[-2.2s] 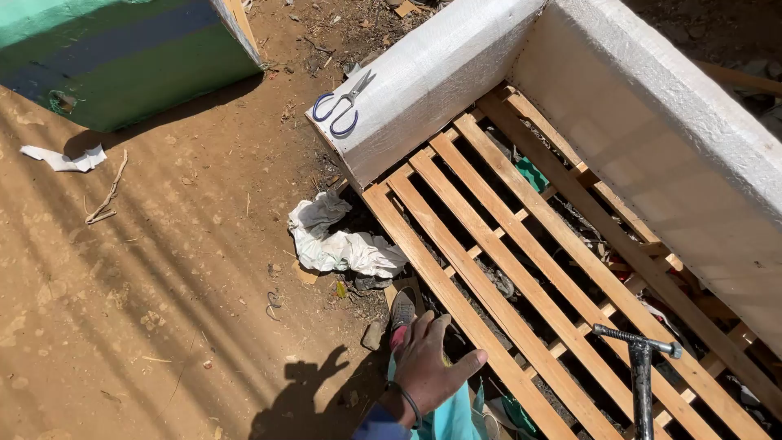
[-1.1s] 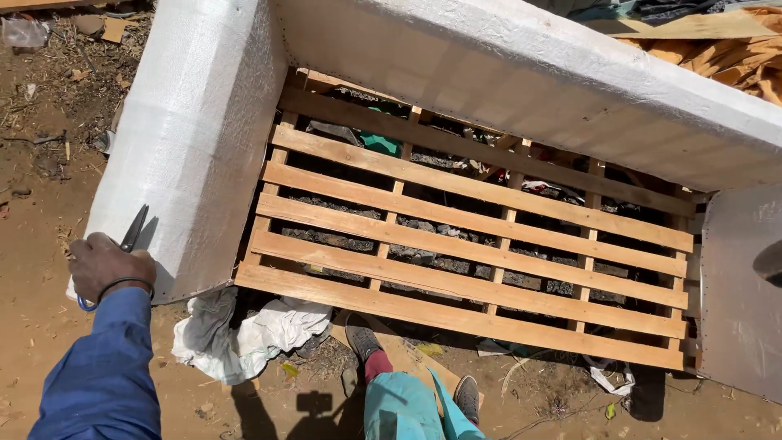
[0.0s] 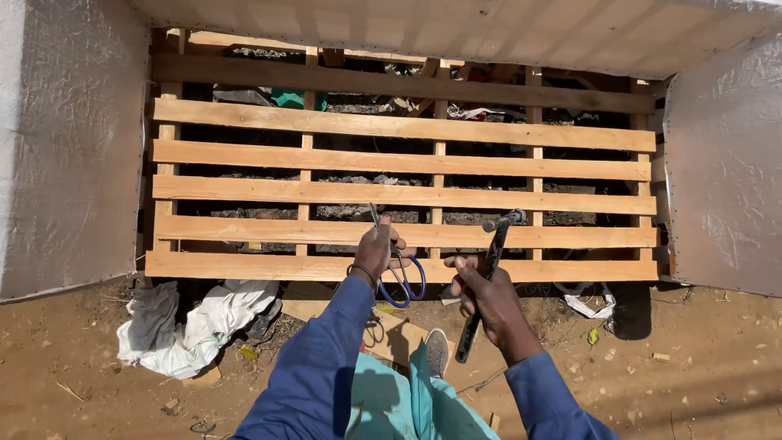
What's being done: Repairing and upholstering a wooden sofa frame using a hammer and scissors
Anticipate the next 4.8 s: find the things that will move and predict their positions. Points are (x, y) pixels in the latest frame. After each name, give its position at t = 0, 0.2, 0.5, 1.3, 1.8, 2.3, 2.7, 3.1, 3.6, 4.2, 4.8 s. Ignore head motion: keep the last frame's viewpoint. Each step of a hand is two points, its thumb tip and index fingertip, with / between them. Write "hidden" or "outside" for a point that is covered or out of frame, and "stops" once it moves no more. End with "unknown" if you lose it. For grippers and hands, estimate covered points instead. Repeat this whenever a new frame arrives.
blue-handled scissors: (391, 257) (398, 250) (412, 270) (504, 307) (493, 253) (481, 267) (473, 272) (475, 280) (473, 287) (482, 286) (515, 285)
black metal hammer: (489, 269) (443, 255) (423, 269) (501, 298) (465, 252) (466, 250) (464, 241) (465, 238) (465, 229) (479, 223) (557, 225)
wooden sofa frame with white padding: (403, 147) (403, 147) (403, 147) (403, 147) (392, 174) (387, 162) (392, 158) (396, 148) (423, 120) (428, 115) (432, 74)
left hand: (384, 218)/(399, 236) (399, 225)/(409, 244) (415, 249)/(417, 263) (420, 280)/(397, 277) (399, 267)/(377, 254) (402, 264)/(379, 256) (399, 266)/(378, 255) (401, 265)/(377, 252) (402, 258)/(375, 253) (408, 240)/(378, 244) (449, 198)/(427, 165)
right hand: (458, 257)/(449, 265) (422, 248)/(425, 253) (412, 268)/(424, 255) (483, 298)/(491, 305) (463, 262)/(469, 257) (462, 257)/(471, 268) (459, 247)/(470, 260) (462, 248)/(470, 257) (459, 237)/(467, 244) (471, 230)/(485, 236) (536, 235)/(550, 230)

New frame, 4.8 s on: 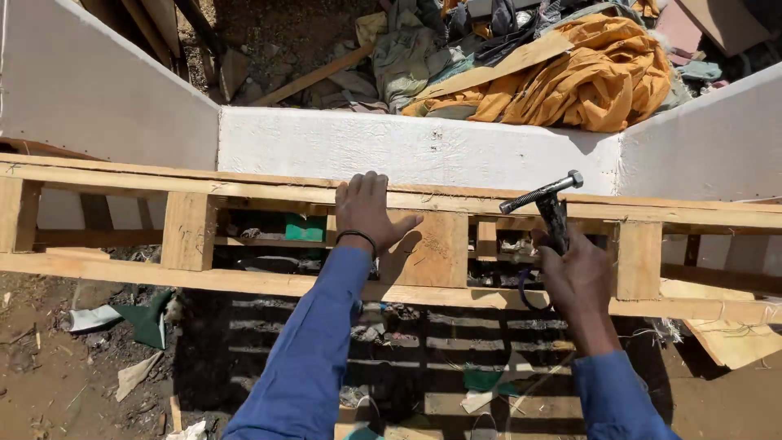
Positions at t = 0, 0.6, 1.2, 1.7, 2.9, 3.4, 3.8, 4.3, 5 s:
blue-handled scissors: (535, 287) outside outside outside outside outside outside outside outside
black metal hammer: (555, 226) (623, 399) outside outside outside outside outside outside outside
wooden sofa frame with white padding: (403, 208) (423, 208) (408, 216) stops
left hand: (416, 222)/(385, 183) (463, 234)/(421, 202) outside/(728, 428) outside outside outside outside outside outside
right hand: (540, 253)/(555, 246) (598, 383)/(621, 393) outside/(781, 417) outside outside outside outside outside outside

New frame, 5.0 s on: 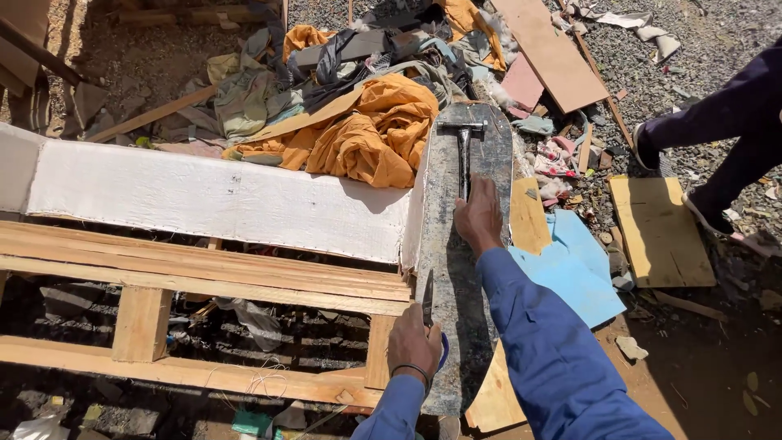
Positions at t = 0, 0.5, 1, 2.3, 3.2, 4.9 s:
blue-handled scissors: (429, 318) (429, 319) (513, 423) outside outside outside
black metal hammer: (464, 165) (464, 181) (464, 181) hidden hidden hidden
left hand: (438, 325)/(418, 306) (438, 323)/(417, 304) (533, 404)/(499, 417) outside outside outside
right hand: (459, 199)/(473, 174) (462, 369)/(483, 356) outside outside outside outside

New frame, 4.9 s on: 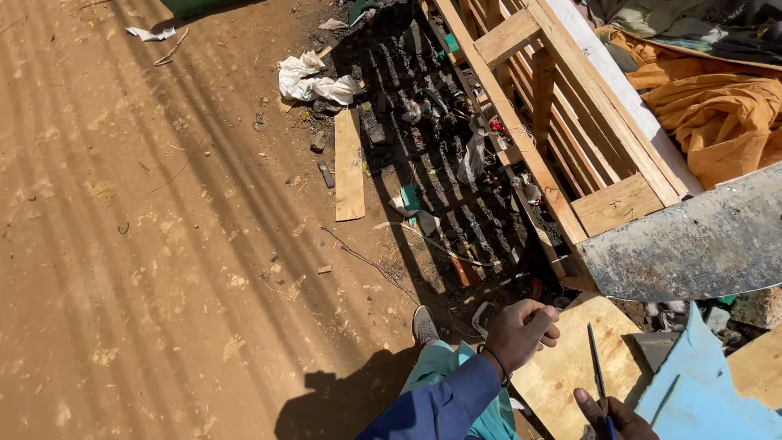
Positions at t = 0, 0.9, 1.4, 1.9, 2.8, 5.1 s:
blue-handled scissors: (601, 389) (434, 93) outside outside (343, 9) (717, 86)
white woven sack: (312, 82) (312, 82) (312, 82) (312, 82) (371, 69) outside
left hand: (549, 311)/(554, 316) (337, 117)/(347, 131) (331, 39)/(338, 54) (332, 83)/(323, 95) (321, 6)/(325, 13) outside
right hand: (573, 383)/(601, 425) (419, 88)/(438, 100) outside unknown

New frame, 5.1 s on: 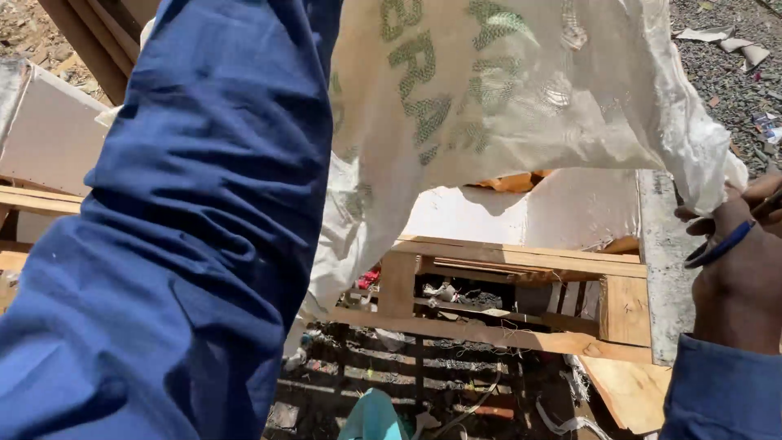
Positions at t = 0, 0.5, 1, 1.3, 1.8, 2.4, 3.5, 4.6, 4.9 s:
blue-handled scissors: (723, 238) (738, 245) (530, 338) (502, 366) (506, 390) (461, 235) (666, 207) (634, 311) (581, 222)
white woven sack: (489, 98) (505, 105) (413, 288) (417, 288) (421, 280) (389, 270) (483, 185) (454, 248) (366, 166)
left hand: (273, 47)/(288, 14) (335, 50)/outside (295, 307)/(292, 280) (348, 254)/(336, 240) (384, 275)/(382, 266) (419, 282)/(391, 254) (320, 110)/(279, 75) (323, 130)/(329, 121) (194, 116)/(191, 108)
right hand: (730, 186)/(745, 192) (742, 194)/(758, 204) (514, 345)/(534, 349) (489, 382)/(504, 384) (495, 404)/(516, 403) (452, 252)/(470, 247) (657, 182)/(661, 194) (607, 317)/(617, 306) (562, 246)/(565, 224)

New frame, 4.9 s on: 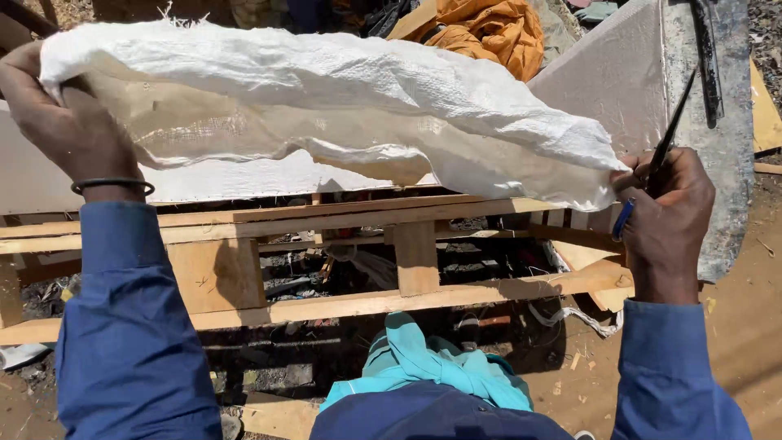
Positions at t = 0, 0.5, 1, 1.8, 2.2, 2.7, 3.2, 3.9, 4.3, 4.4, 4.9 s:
blue-handled scissors: (654, 165) (486, 278) (496, 328) outside (506, 431) (486, 426) (477, 399) (462, 366) (455, 406) (454, 387) (454, 341)
white woven sack: (336, 110) (297, 226) (318, 263) (336, 269) (317, 265) (314, 263) (308, 270) (305, 260) stops
left hand: (75, 89)/(65, 78) (241, 302)/(222, 316) (478, 322)/(447, 359) (441, 318)/(436, 367) (440, 336)/(423, 353) (427, 344)/(429, 371) (428, 366)/(425, 339) (409, 390)/(385, 370) (399, 391)/(366, 363) (401, 394)/(367, 360) (381, 397)/(380, 364)
right hand: (625, 194)/(635, 169) (485, 298)/(484, 286) (493, 348)/(486, 338) (557, 422)/outside (508, 395)/outside (501, 399)/outside (491, 377)/(473, 430) (473, 336)/(455, 387) (467, 372)/(446, 426) (466, 357)/(442, 409) (468, 323)/(446, 364)

